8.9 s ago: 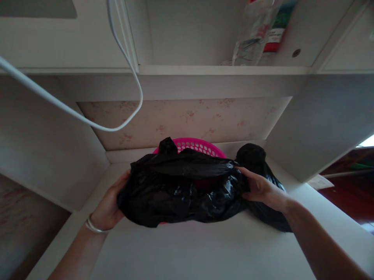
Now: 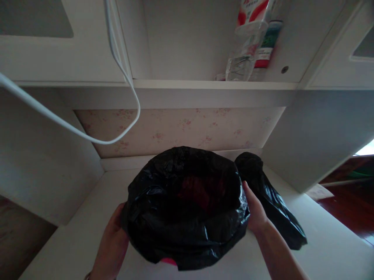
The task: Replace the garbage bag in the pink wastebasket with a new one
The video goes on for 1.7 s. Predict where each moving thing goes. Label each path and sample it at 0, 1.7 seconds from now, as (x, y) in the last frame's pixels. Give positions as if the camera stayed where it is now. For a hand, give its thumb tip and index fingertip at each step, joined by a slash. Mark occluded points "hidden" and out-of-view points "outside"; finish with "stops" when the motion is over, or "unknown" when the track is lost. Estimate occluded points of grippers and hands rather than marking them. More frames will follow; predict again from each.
large black garbage bag: (187, 207) (190, 167)
right hand: (239, 182)/(225, 186) (236, 133)/(222, 132)

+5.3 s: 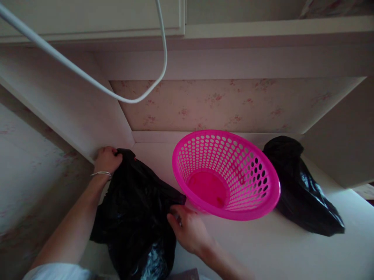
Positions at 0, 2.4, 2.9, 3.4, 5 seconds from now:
large black garbage bag: (137, 214) (143, 175) (146, 178) stops
small thin black garbage bag: (301, 187) (301, 187) (296, 183) (317, 182) (344, 189)
right hand: (172, 215)/(171, 215) (318, 182)/(308, 178) (282, 163)/(279, 162) (296, 184)/(291, 183) unknown

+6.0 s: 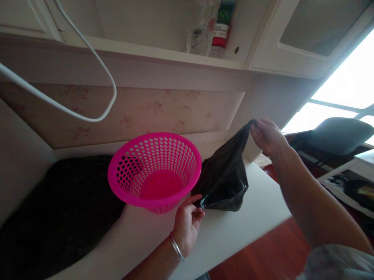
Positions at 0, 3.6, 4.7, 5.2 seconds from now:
small thin black garbage bag: (225, 175) (155, 147) (160, 155) (161, 151)
left hand: (197, 206)/(196, 197) (140, 205)/(135, 191) (141, 156)/(143, 150) unknown

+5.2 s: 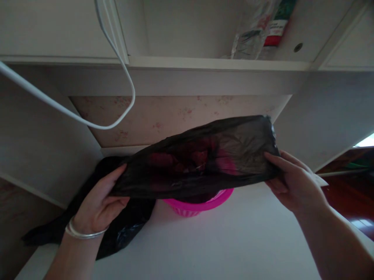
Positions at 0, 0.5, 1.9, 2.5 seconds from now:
small thin black garbage bag: (196, 162) (193, 177) (189, 175) (189, 169)
right hand: (264, 156)/(271, 160) (256, 183)/(257, 183) (230, 162)/(227, 156) (217, 139)/(214, 142)

